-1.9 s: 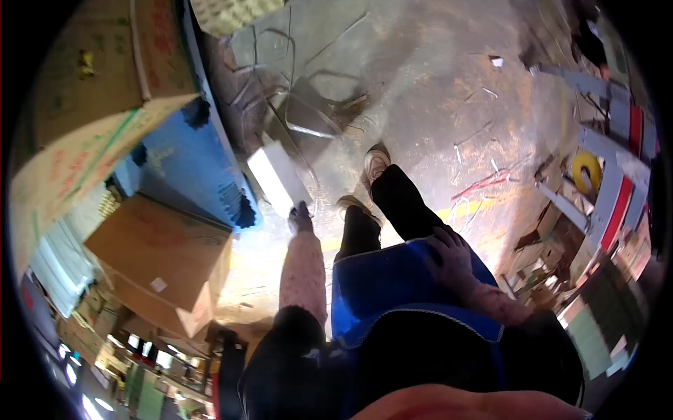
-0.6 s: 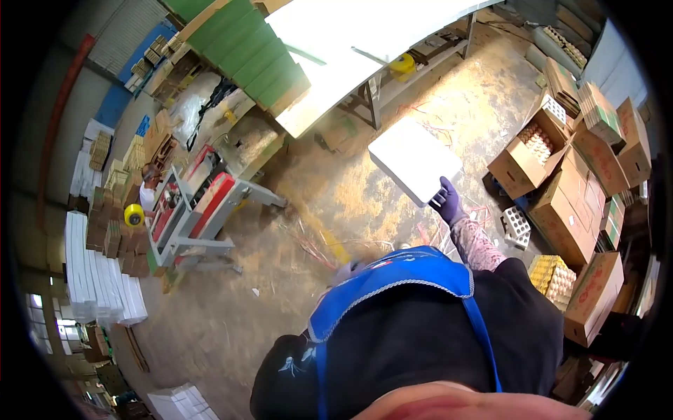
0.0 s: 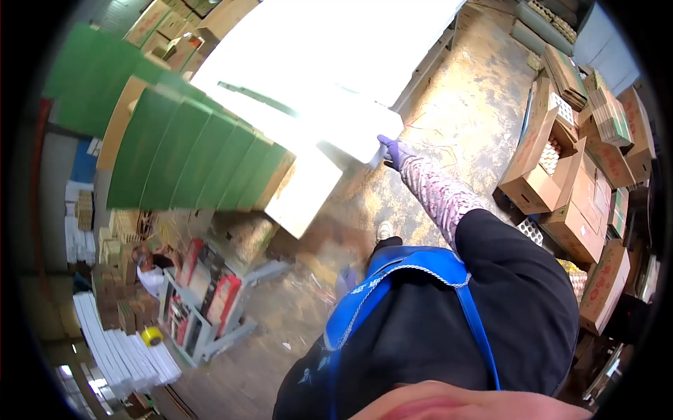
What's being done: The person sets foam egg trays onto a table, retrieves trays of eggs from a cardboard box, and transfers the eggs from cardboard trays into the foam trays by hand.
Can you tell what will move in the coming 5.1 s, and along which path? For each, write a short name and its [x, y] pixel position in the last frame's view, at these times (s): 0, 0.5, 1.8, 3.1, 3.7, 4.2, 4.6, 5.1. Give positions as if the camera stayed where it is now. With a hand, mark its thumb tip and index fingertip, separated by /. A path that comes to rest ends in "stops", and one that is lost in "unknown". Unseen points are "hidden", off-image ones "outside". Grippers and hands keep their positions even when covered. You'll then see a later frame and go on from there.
yellow cardboard egg tray: [548, 163] [548, 163] [548, 163] [530, 178] [548, 166] [578, 116] [539, 47] [512, 5]
left hand: [356, 266]/[351, 263] [390, 176]/[383, 173] [547, 172]/[541, 174] [509, 159]/[507, 166] [534, 141]/[530, 149] [563, 84]/[561, 92] [523, 15]/[521, 27] outside
right hand: [377, 136]/[381, 142] [443, 162]/[440, 168] [547, 180]/[546, 187] [552, 178]/[546, 181] [569, 172]/[561, 179] [607, 122]/[596, 124] [570, 57]/[561, 59] [535, 6]/[527, 9]

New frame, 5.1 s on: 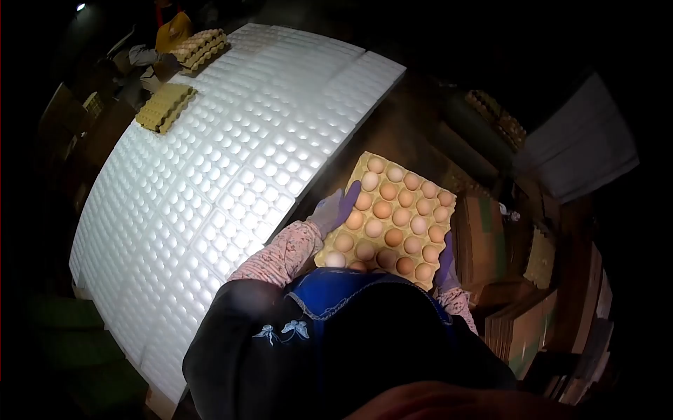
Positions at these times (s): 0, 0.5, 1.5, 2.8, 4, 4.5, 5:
yellow cardboard egg tray: [389, 223] [333, 101] [318, 91] stops
handful of brown eggs: hidden hidden [346, 87] [365, 67] hidden hidden [369, 69]
handful of brown eggs: hidden hidden [356, 76] [370, 61] hidden hidden [370, 60]
handful of brown eggs: hidden hidden hidden hidden [304, 72] [346, 54] [350, 78]
handful of brown eggs: hidden hidden hidden hidden [309, 66] [309, 67] [350, 81]
left hand: [356, 186]/[353, 198] [289, 97]/[299, 101] [351, 81]/[343, 78] [377, 66]/[368, 62] [314, 68]/[304, 64] [353, 46]/[346, 51] [364, 75]/[356, 71]
right hand: [446, 230]/[427, 226] [366, 60]/[358, 71] [363, 76]/[357, 76] [372, 60]/[366, 55] [318, 58]/[312, 58] [318, 58]/[311, 58] [359, 73]/[351, 71]

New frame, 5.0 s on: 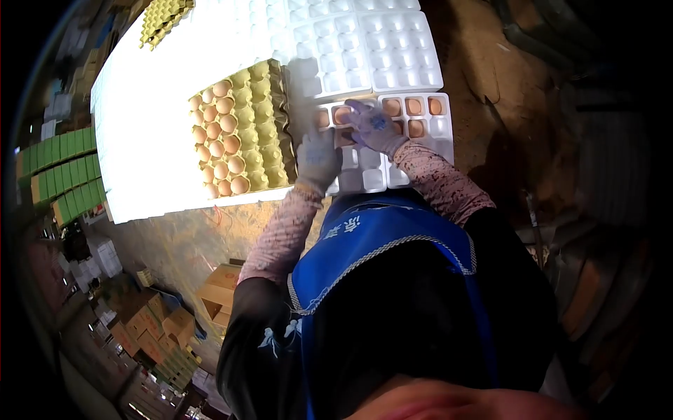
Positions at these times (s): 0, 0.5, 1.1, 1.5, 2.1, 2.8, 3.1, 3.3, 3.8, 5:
handful of brown eggs: hidden hidden [195, 163] [215, 159] [348, 162] hidden hidden hidden hidden hidden
handful of brown eggs: hidden hidden [222, 154] [241, 145] [361, 145] hidden hidden hidden hidden hidden
handful of brown eggs: hidden hidden hidden hidden hidden hidden [208, 133] [183, 115] [200, 117] hidden
handful of brown eggs: hidden hidden hidden hidden hidden hidden [216, 114] [216, 100] [265, 105] hidden
left hand: [335, 152]/[335, 131] [288, 194]/[288, 177] [193, 176]/[200, 163] [221, 175]/[218, 157] [351, 185]/[350, 162] [218, 179]/[227, 160] [212, 142]/[206, 125] [189, 121]/[188, 108] [207, 130]/[208, 110] [220, 175]/[200, 167]
right hand: [349, 131]/[345, 116] [340, 117]/[335, 102] [216, 174]/[217, 156] [240, 156]/[245, 139] [356, 146]/[356, 127] [218, 130]/[214, 115] [212, 116]/[217, 100] [218, 111]/[220, 93] [267, 107]/[264, 98] [300, 119]/[295, 109]

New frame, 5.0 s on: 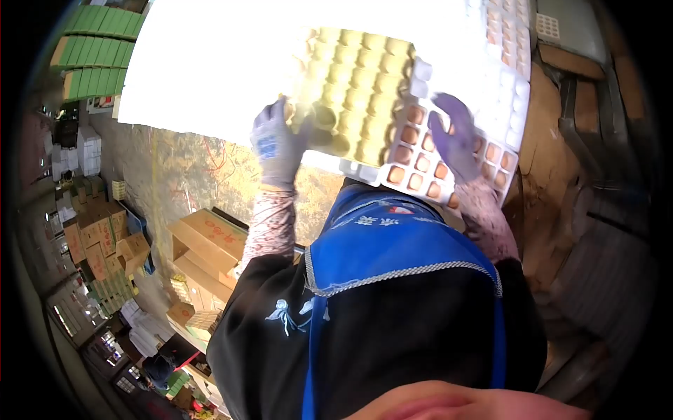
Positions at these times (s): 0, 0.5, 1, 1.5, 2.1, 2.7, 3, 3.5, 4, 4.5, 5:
yellow cardboard egg tray: [349, 97] [349, 97] [349, 97] [349, 97] [349, 97] [341, 91] [245, 62] [240, 84] stops
handful of brown eggs: hidden [242, 116] [284, 98] [420, 100] [493, 104] [485, 102] stops
handful of brown eggs: hidden [291, 46] [302, 43] [471, 74] [511, 127] [501, 125] stops
handful of brown eggs: hidden hidden hidden hidden hidden hidden [356, 135] [358, 127] [372, 105] [440, 84] [438, 64]
handful of brown eggs: hidden hidden hidden hidden hidden hidden [390, 100] [389, 105] [448, 97] [465, 102] [458, 83]
left hand: [318, 120]/[302, 98] [235, 105]/[249, 100] [280, 119]/[286, 93] [432, 113]/[432, 94] [502, 105]/[505, 81] [309, 140]/[336, 117] [245, 111]/[236, 82] [358, 151]/[370, 138] [363, 124]/[372, 102] [433, 82]/[433, 73] [390, 51]/[393, 39]
right hand: [431, 115]/[433, 105] [301, 48]/[296, 41] [295, 51]/[302, 41] [469, 77]/[470, 68] [507, 133]/[510, 122] [467, 118]/[473, 109] [380, 148]/[383, 130] [383, 124]/[394, 109] [432, 107]/[442, 92] [449, 108]/[455, 94] [421, 87]/[428, 72]

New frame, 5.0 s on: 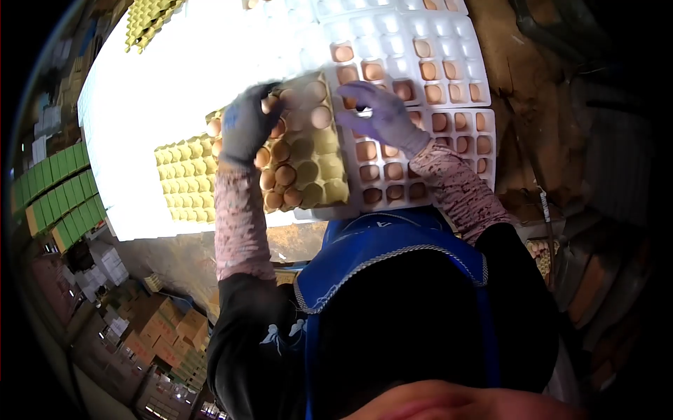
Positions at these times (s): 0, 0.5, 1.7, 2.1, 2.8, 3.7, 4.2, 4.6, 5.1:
handful of brown eggs: [273, 104] [280, 105] [360, 47] [340, 41] [342, 41] [342, 41] [342, 41] hidden hidden
handful of brown eggs: [318, 103] [318, 92] [397, 53] [384, 34] [382, 36] [382, 36] hidden hidden hidden
handful of brown eggs: hidden hidden hidden hidden [259, 184] [408, 75] [428, 28] hidden hidden
handful of brown eggs: hidden hidden hidden hidden [278, 176] [480, 58] [461, 31] hidden hidden
left hand: [287, 96]/[284, 77] [284, 112]/[276, 88] [364, 74]/[360, 47] [358, 50]/[345, 20] [259, 191]/[253, 175] [412, 101]/[404, 69] [445, 44]/[431, 14] [259, 110]/[256, 86] [234, 220]/[226, 198]
right hand: [342, 116]/[340, 93] [312, 94]/[315, 80] [395, 71]/[393, 52] [370, 26]/[371, 8] [280, 175]/[274, 161] [472, 71]/[475, 52] [461, 25]/[457, 12] [319, 88]/[314, 68] [242, 182]/[243, 170]

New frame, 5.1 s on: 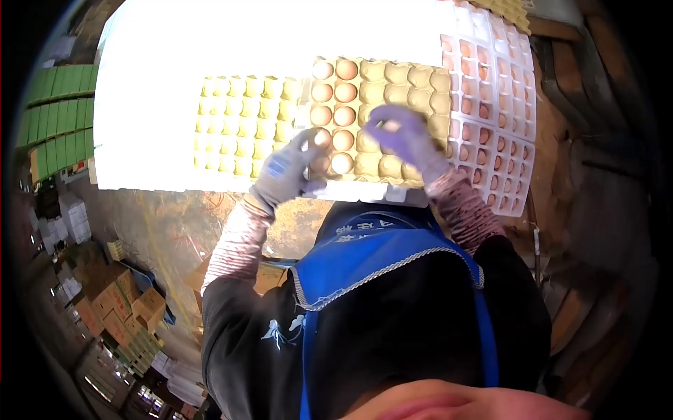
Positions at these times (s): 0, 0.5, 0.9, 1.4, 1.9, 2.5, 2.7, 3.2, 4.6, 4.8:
handful of brown eggs: [320, 147] [325, 146] [467, 22] [445, 1] hidden hidden hidden hidden hidden hidden
handful of brown eggs: [343, 151] [363, 144] [486, 28] [461, 13] hidden hidden hidden hidden hidden hidden
handful of brown eggs: [322, 92] [322, 92] [322, 93] [323, 93] [324, 93] [326, 82] [323, 51] outside hidden hidden
handful of brown eggs: [346, 92] [346, 92] [346, 93] [347, 93] [347, 93] [346, 81] [386, 45] [410, 16] hidden hidden
left hand: [320, 176]/[322, 147] [325, 176]/[329, 146] [473, 37]/[468, 22] [450, 1]/outside [326, 115]/[332, 98] [325, 103]/[329, 76] [334, 61]/[340, 32] outside [333, 175]/[338, 149] [386, 197]/[403, 178]
right hand: [367, 131]/[369, 120] [363, 161]/[366, 133] [481, 38]/[486, 23] [459, 14]/[462, 6] [364, 111]/[357, 91] [341, 97]/[345, 76] [378, 54]/[382, 34] [420, 17]/[415, 5] [401, 173]/[407, 159] [417, 190]/[419, 172]

